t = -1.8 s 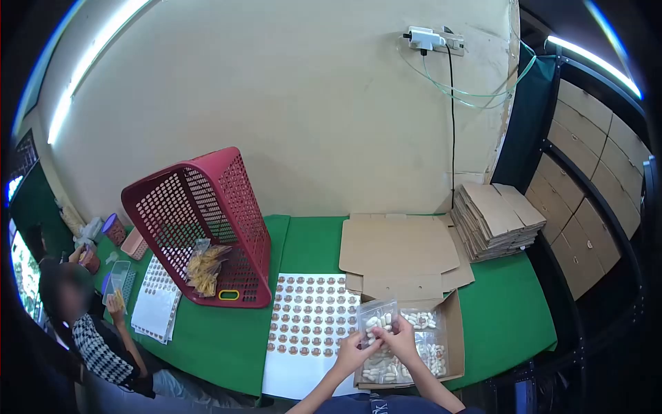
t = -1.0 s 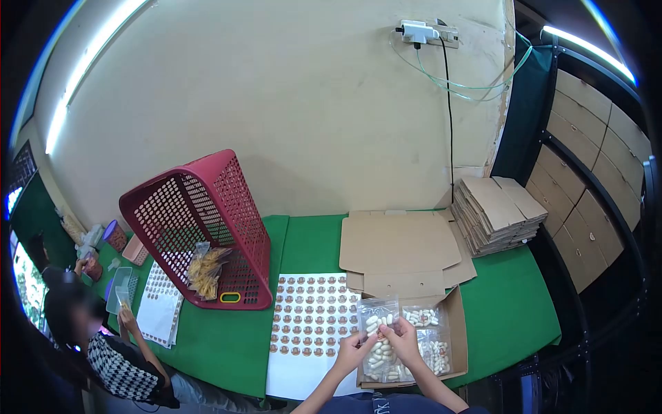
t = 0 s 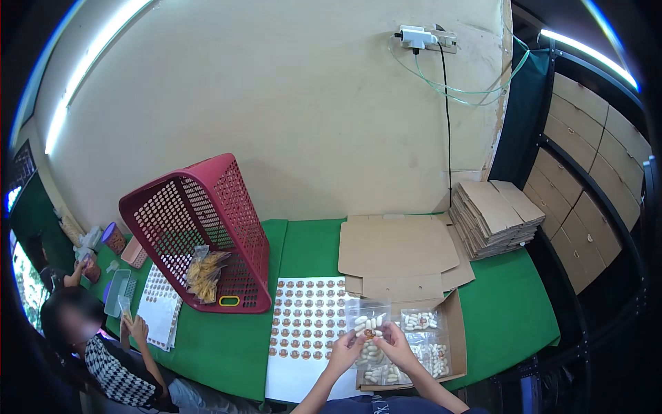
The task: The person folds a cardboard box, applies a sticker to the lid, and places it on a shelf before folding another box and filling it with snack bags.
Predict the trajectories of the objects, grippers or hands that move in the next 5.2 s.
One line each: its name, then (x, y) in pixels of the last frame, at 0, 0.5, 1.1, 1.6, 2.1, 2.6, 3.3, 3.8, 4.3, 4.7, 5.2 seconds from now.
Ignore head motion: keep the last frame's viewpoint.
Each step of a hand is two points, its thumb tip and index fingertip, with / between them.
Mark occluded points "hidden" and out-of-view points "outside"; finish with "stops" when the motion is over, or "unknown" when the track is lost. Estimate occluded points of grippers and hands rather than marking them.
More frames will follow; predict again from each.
clear bag of white snacks: (368, 321) (374, 322) (375, 343) (375, 340) (366, 332) (364, 348) (382, 332) (364, 319) (422, 353) (419, 363) (422, 362)
left hand: (365, 335)/(365, 332) (368, 337)/(367, 331) (372, 331)/(372, 333) (358, 328)/(360, 326) (377, 340)/(363, 313) (363, 334)/(363, 332) (355, 329)/(348, 320) (362, 339)/(360, 335) (410, 370)/(412, 345) (405, 381)/(415, 357) (404, 380)/(412, 359)
right hand: (373, 338)/(377, 329) (379, 333)/(382, 330) (379, 332)/(378, 330) (388, 327)/(383, 326) (373, 327)/(369, 312) (369, 335)/(369, 331) (400, 318)/(396, 317) (380, 333)/(385, 319) (435, 343)/(437, 340) (432, 362)/(446, 350) (426, 365)/(440, 352)

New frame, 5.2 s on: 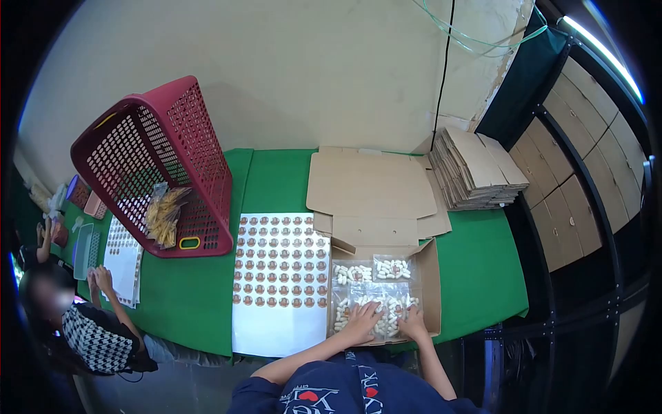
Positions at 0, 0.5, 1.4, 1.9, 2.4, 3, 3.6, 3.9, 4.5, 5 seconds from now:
brown cardboard box with lid: (381, 257) (378, 250) (379, 232) (386, 254) (386, 249) (386, 252) (386, 251) (387, 258) (394, 280) (392, 278)
left hand: (375, 336)/(383, 313) (313, 240)/(306, 230) (324, 231)/(322, 231) (330, 264)/(325, 252) (337, 231)/(334, 227) (340, 243)/(333, 231) (330, 244)/(329, 234) (336, 271)/(332, 251) (327, 260)/(331, 260) (344, 267)/(337, 251)
right hand: (397, 320)/(411, 307) (426, 217)/(430, 215) (446, 235)/(447, 230) (447, 256)/(444, 253) (441, 228)/(438, 224) (440, 239)/(442, 230) (445, 237)/(440, 230) (443, 252)/(443, 246) (457, 266)/(451, 262) (438, 262)/(440, 251)

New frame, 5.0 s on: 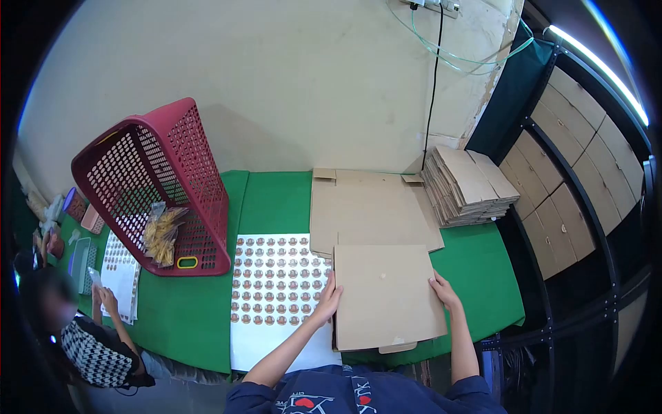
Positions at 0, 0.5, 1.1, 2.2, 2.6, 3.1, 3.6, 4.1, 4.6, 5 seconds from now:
brown cardboard box with lid: (386, 296) (383, 298) (384, 299) (399, 301) stops
right hand: (431, 279)/(432, 268) (389, 352)/(400, 308) (396, 348)/(397, 323) (376, 330)/(391, 309) unknown

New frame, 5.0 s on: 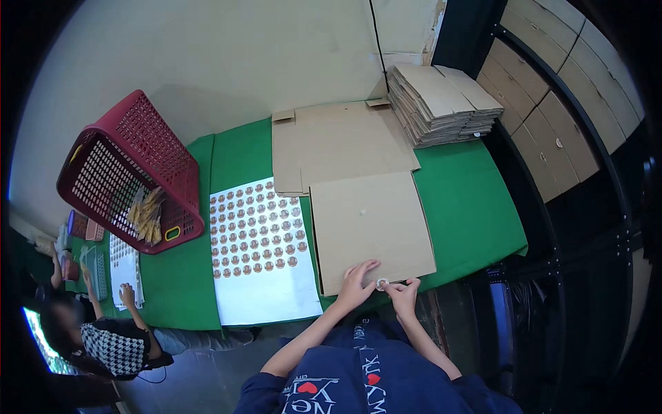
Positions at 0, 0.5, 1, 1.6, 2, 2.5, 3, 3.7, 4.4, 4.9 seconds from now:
brown cardboard box with lid: (370, 231) (370, 231) (370, 231) (370, 231) (370, 231) (370, 231) (369, 230) (456, 251) hidden hidden
left hand: (376, 283)/(374, 261) (380, 280)/(378, 265) (375, 291)/(379, 283) (370, 290)/(382, 279) (376, 288)/(380, 279) (376, 289)/(380, 278) (330, 277)/(308, 251) (404, 300)/(391, 260) unknown
right hand: (384, 284)/(404, 280) (387, 288)/(406, 284) (391, 289)/(390, 280) (390, 285)/(389, 280) (389, 286)/(387, 283) (385, 287)/(388, 282) (377, 286)/(380, 272) (502, 316)/(494, 309) unknown

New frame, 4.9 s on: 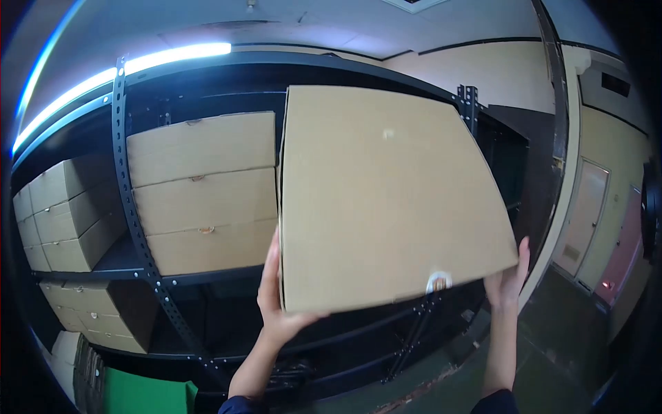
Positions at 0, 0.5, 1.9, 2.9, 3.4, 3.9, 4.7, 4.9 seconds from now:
brown cardboard box with lid: (388, 197) (378, 163) (354, 138) (354, 138) hidden hidden hidden hidden
left hand: (327, 311)/(276, 247) (317, 222)/(269, 197) (315, 259)/(295, 239) unknown
right hand: (527, 242)/(495, 227) (461, 175)/(464, 149) (415, 244)/(421, 213) outside unknown

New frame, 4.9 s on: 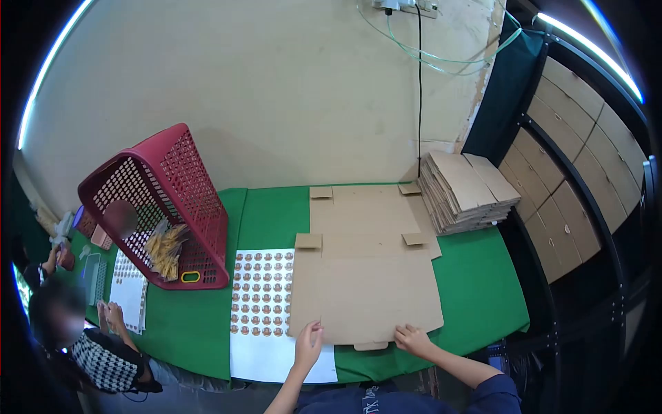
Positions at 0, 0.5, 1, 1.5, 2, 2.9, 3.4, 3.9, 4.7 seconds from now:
brown cardboard box with lid: (365, 290) (365, 306) (375, 309) (376, 313) (376, 313) (370, 301) stops
left hand: (322, 331)/(318, 323) (348, 358)/(346, 335) (359, 364)/(357, 349) (364, 396)/(373, 380) (363, 395)/(373, 380) (363, 402)/(370, 386) (307, 351)/(296, 347) (332, 342)/(326, 338) (330, 344)/(327, 348)
right hand: (398, 340)/(399, 334) (391, 355)/(395, 329) (403, 358)/(408, 347) (430, 351)/(430, 346) (432, 339)/(432, 336) (415, 287)/(407, 280) (440, 334)/(449, 327) (423, 335)/(427, 331) (417, 334)/(426, 330)

